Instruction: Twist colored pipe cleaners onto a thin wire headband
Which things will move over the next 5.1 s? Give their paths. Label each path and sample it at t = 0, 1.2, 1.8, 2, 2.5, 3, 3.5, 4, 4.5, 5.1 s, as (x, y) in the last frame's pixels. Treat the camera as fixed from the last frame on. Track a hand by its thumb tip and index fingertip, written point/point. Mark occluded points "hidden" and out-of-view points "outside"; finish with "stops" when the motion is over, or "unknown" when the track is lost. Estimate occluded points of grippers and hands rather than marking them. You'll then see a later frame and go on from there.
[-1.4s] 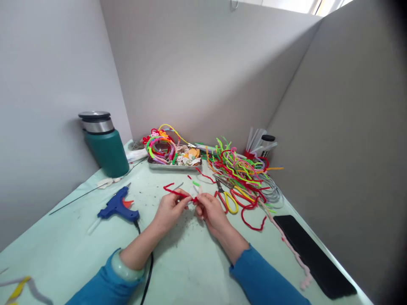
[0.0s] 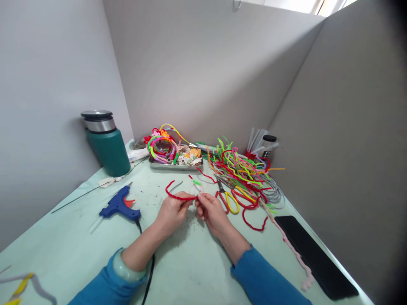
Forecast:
red pipe cleaner: (181, 198) (190, 223) (192, 204) (195, 198) (189, 192) (186, 181) (185, 184) (181, 200) (180, 196) (180, 196)
right hand: (200, 195)/(198, 202) (200, 195)/(198, 203) (202, 194)/(200, 199) (202, 194)/(201, 201) (202, 194)/(201, 200) (203, 194)/(202, 199) (201, 196)/(202, 200) (198, 198)/(199, 201) (200, 198)/(199, 201) (197, 201)/(202, 190)

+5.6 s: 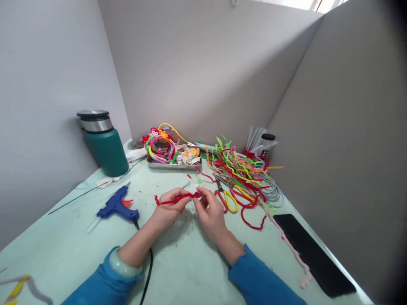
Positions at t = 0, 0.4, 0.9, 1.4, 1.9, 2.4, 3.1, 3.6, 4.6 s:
red pipe cleaner: (178, 198) (179, 208) (189, 220) (191, 207) (192, 195) (193, 195) (191, 194) (186, 190) (184, 192)
right hand: (197, 200)/(197, 190) (197, 201)/(195, 191) (198, 200)/(195, 190) (199, 200)/(195, 189) (198, 201)/(196, 188) (196, 201)/(194, 202) (195, 197)/(192, 204) (199, 193)/(196, 203) (199, 193)/(197, 203)

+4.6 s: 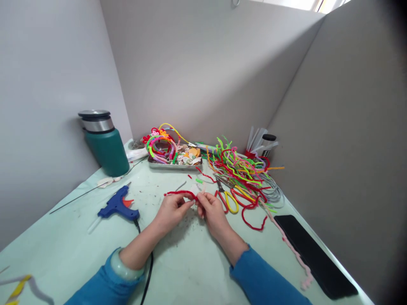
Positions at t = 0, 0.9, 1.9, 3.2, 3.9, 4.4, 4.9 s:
red pipe cleaner: (184, 192) (181, 215) (192, 202) (188, 188) (179, 192) (179, 196) (180, 207)
left hand: (193, 202)/(195, 200) (193, 199)/(191, 208) (191, 204)/(191, 208) (193, 202)/(193, 195) (191, 196)/(192, 201) stops

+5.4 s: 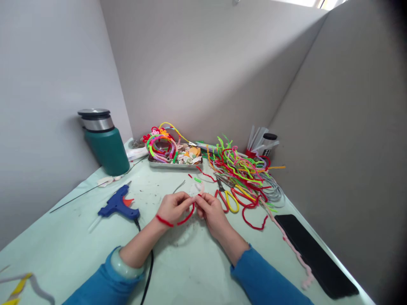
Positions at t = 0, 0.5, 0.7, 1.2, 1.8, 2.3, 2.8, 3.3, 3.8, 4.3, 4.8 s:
red pipe cleaner: (184, 221) (187, 217) (193, 201) (193, 200) (192, 193) (187, 188) (185, 187) (182, 190) stops
left hand: (195, 198)/(191, 207) (195, 202)/(194, 207) (194, 203)/(194, 207) (191, 203)/(194, 205) (192, 200)/(194, 195) (190, 199)/(193, 196) (193, 198)/(195, 197) stops

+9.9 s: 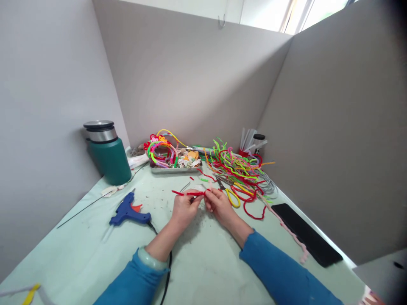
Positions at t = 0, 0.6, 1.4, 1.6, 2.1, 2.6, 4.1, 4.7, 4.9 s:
red pipe cleaner: (191, 194) (190, 193) (188, 190) (187, 190) (187, 188) (189, 189) (200, 190) (197, 186) (196, 186)
thin wire headband: (207, 186) (207, 184) (205, 179) (205, 179) (206, 180) (204, 179) (203, 180) stops
left hand: (201, 196)/(204, 195) (200, 195)/(203, 194) (198, 189)/(198, 191) (198, 188)/(199, 192) (198, 188)/(198, 194) (198, 189)/(199, 190) (200, 193)/(200, 193) (197, 190)/(198, 190) (197, 191)/(198, 189)
right hand: (207, 192)/(208, 198) (206, 191)/(206, 198) (201, 188)/(201, 194) (201, 188)/(201, 193) (201, 190)/(203, 195) (203, 188)/(202, 194) (203, 188)/(204, 196) (199, 192)/(199, 196) (200, 191)/(199, 196)

